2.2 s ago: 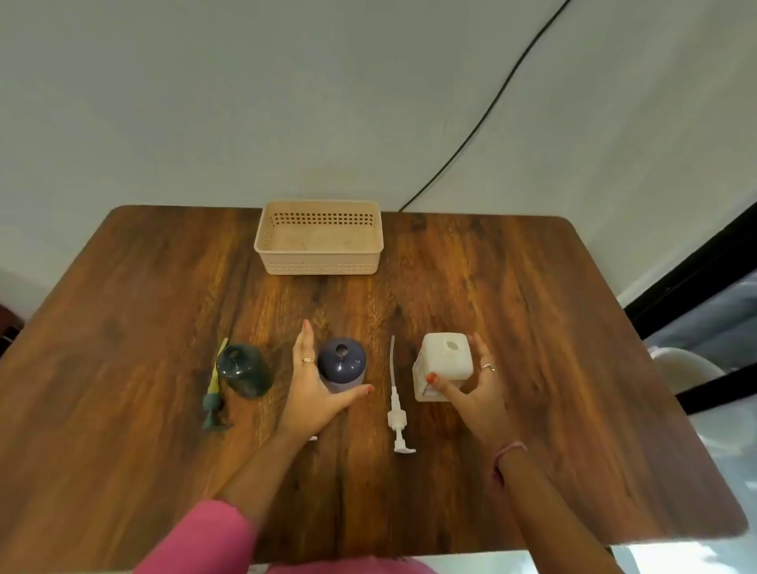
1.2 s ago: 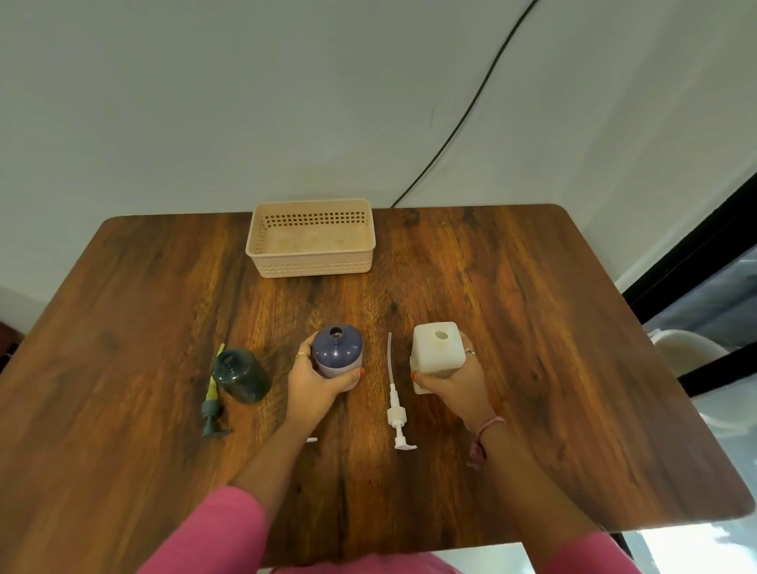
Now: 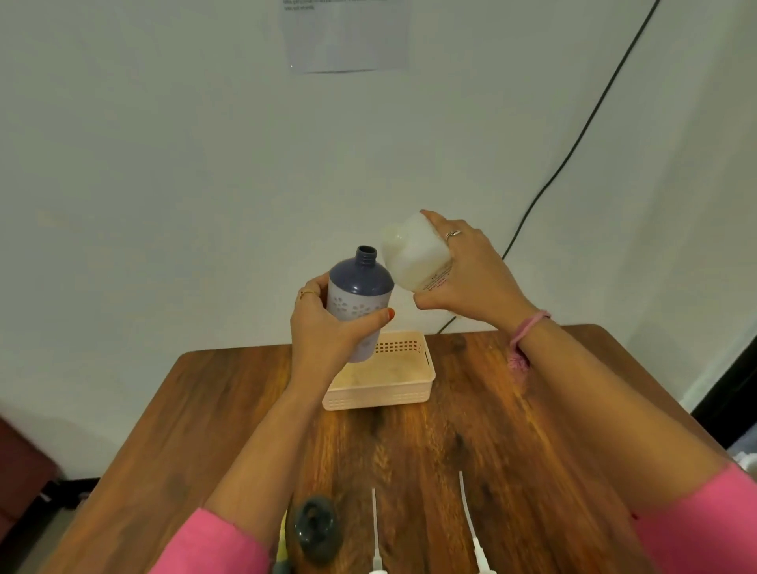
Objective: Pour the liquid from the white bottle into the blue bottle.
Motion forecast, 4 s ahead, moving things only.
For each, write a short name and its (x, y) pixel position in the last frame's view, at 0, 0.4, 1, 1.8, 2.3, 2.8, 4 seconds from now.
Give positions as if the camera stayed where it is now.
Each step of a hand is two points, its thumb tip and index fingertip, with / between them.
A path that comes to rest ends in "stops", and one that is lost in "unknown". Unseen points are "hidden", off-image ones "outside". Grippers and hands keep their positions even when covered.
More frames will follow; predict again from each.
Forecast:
white square plastic bottle: (423, 254) (394, 228) (381, 222) (377, 219) (377, 220) (374, 221) (371, 224)
blue bottle with patterned label: (358, 302) (333, 282) (324, 284) (320, 283) (321, 285) (317, 286) (316, 292)
left hand: (391, 311)/(339, 272) (365, 290)/(313, 252) (357, 293)/(302, 253) (353, 292)/(299, 255) (355, 295)/(300, 256) (351, 297)/(297, 258) (350, 300)/(296, 264)
right hand: (411, 302)/(423, 212) (393, 276)/(389, 182) (388, 267)/(371, 173) (387, 262)/(367, 171) (391, 264)/(366, 174) (388, 264)/(364, 175) (388, 265)/(360, 178)

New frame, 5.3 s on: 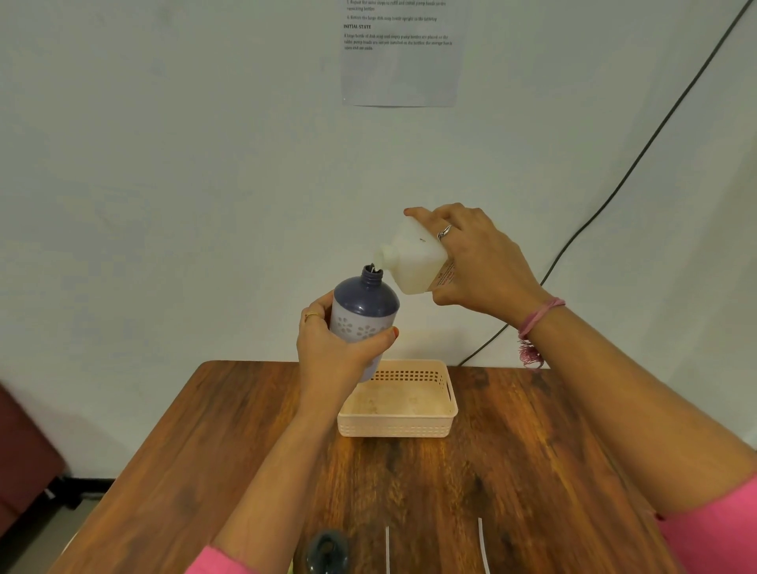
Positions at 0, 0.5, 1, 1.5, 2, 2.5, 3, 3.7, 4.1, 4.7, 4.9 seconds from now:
white square plastic bottle: (421, 256) (422, 257) (423, 259) (424, 260) (425, 261) (429, 261) (432, 263) (450, 269) (475, 288) (543, 403) (552, 450)
blue bottle with patterned label: (363, 320) (363, 323) (365, 325) (365, 326) (366, 329) (370, 331) (373, 333) (390, 338) (417, 352) (452, 427) (458, 469)
left hand: (396, 331)/(344, 290) (397, 335)/(344, 293) (398, 336)/(347, 294) (399, 339)/(348, 297) (401, 340)/(348, 297) (403, 341)/(350, 300) (407, 343)/(354, 301) (424, 349)/(370, 305) (449, 364)/(393, 318) (477, 447)/(430, 393) (484, 492)/(437, 437)
right hand: (433, 296)/(415, 209) (432, 297)/(414, 211) (436, 298)/(415, 214) (435, 298)/(416, 215) (438, 298)/(417, 214) (441, 298)/(422, 215) (447, 302)/(426, 217) (463, 307)/(443, 222) (482, 329)/(473, 243) (518, 430)/(535, 363) (529, 479)/(549, 413)

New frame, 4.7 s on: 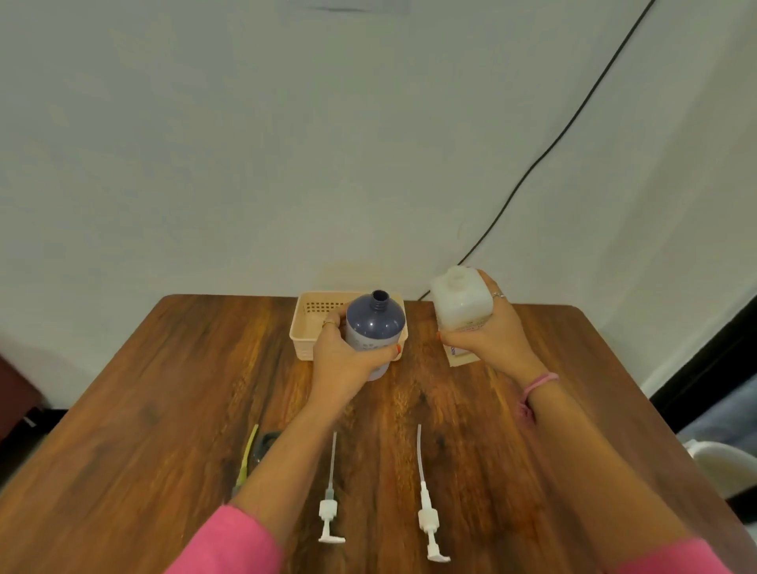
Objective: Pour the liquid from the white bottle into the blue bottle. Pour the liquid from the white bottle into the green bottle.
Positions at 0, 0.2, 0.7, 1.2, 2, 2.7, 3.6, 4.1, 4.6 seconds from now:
white square plastic bottle: (462, 310) (472, 355) (480, 441) (485, 455) (484, 456) (476, 421) (412, 192) (391, 155) (385, 147)
blue bottle with patterned label: (375, 330) (382, 369) (389, 449) (379, 460) (379, 452) stops
green translucent bottle: (266, 447) (266, 447) (266, 447) (266, 447) (274, 458) (314, 387) (345, 243) (330, 211) (323, 209)
left hand: (399, 349)/(360, 303) (407, 390)/(369, 345) (411, 474)/(376, 428) (402, 490)/(360, 439) (303, 462)/(240, 439) (337, 403)/(298, 371) (373, 263)/(327, 218) (360, 230)/(309, 184) (355, 226)/(303, 182)
right hand: (439, 335)/(458, 273) (449, 380)/(472, 323) (459, 467)/(485, 411) (465, 484)/(491, 428) (463, 483)/(490, 434) (455, 445)/(480, 394) (406, 240)/(406, 148) (397, 203)/(380, 101) (395, 192)/(370, 91)

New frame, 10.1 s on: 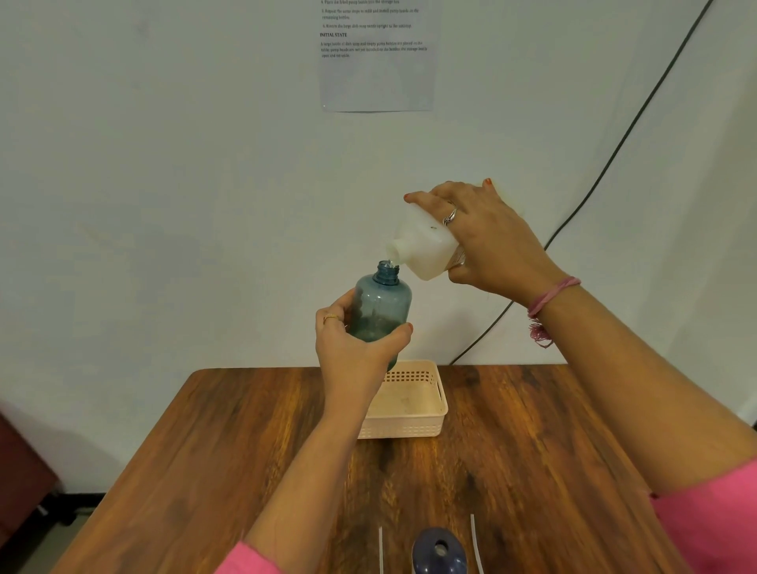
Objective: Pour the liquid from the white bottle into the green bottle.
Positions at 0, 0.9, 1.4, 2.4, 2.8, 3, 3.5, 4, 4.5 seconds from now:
white square plastic bottle: (432, 241) (435, 241) (438, 238) (443, 233) (444, 232) (444, 231) (441, 232) (437, 231) (426, 253)
left hand: (413, 328)/(362, 288) (416, 329)/(366, 288) (421, 329)/(372, 289) (425, 327)/(378, 289) (426, 327)/(376, 286) (425, 326)/(374, 284) (423, 326)/(370, 285) (418, 327)/(368, 288) (407, 335)/(353, 298)
right hand: (450, 267)/(413, 193) (451, 266)/(416, 195) (452, 263)/(418, 192) (460, 260)/(425, 186) (461, 257)/(424, 185) (461, 256)/(424, 184) (459, 253)/(421, 185) (456, 252)/(417, 185) (442, 285)/(418, 207)

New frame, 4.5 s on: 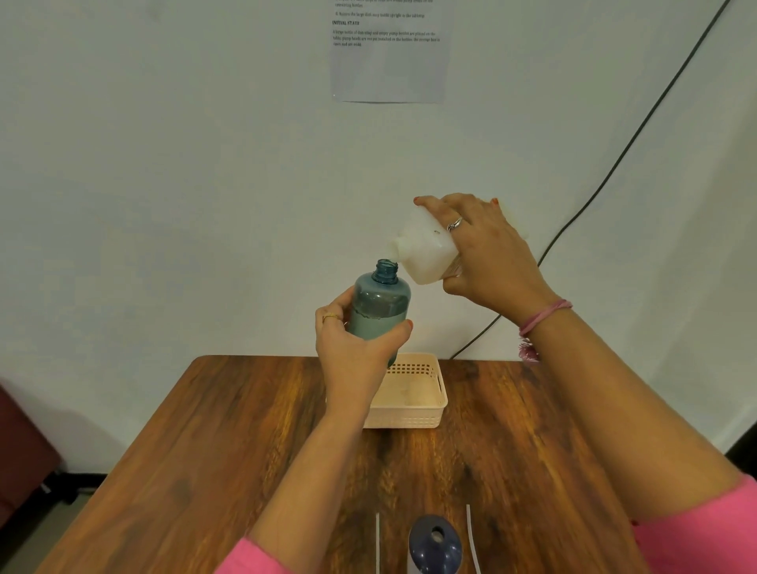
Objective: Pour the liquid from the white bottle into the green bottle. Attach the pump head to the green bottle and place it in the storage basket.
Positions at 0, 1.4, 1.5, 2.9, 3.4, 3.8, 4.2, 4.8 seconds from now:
white square plastic bottle: (432, 244) (411, 373) (410, 380) (456, 455) (547, 529) (561, 554) (563, 555) (543, 552)
green translucent bottle: (380, 310) (320, 480) (320, 493) (329, 540) stops
left hand: (411, 324)/(358, 286) (339, 506)/(315, 461) (340, 517)/(317, 473) (359, 515)/(357, 491) (394, 533)/(395, 524) (398, 539)/(399, 533) (395, 537)/(397, 530) (324, 504)/(329, 493)
right hand: (446, 276)/(426, 198) (391, 397)/(426, 336) (389, 403)/(423, 343) (438, 473)/(464, 417) (525, 554)/(554, 487) outside/(564, 519) outside/(569, 518) (499, 520)/(525, 470)

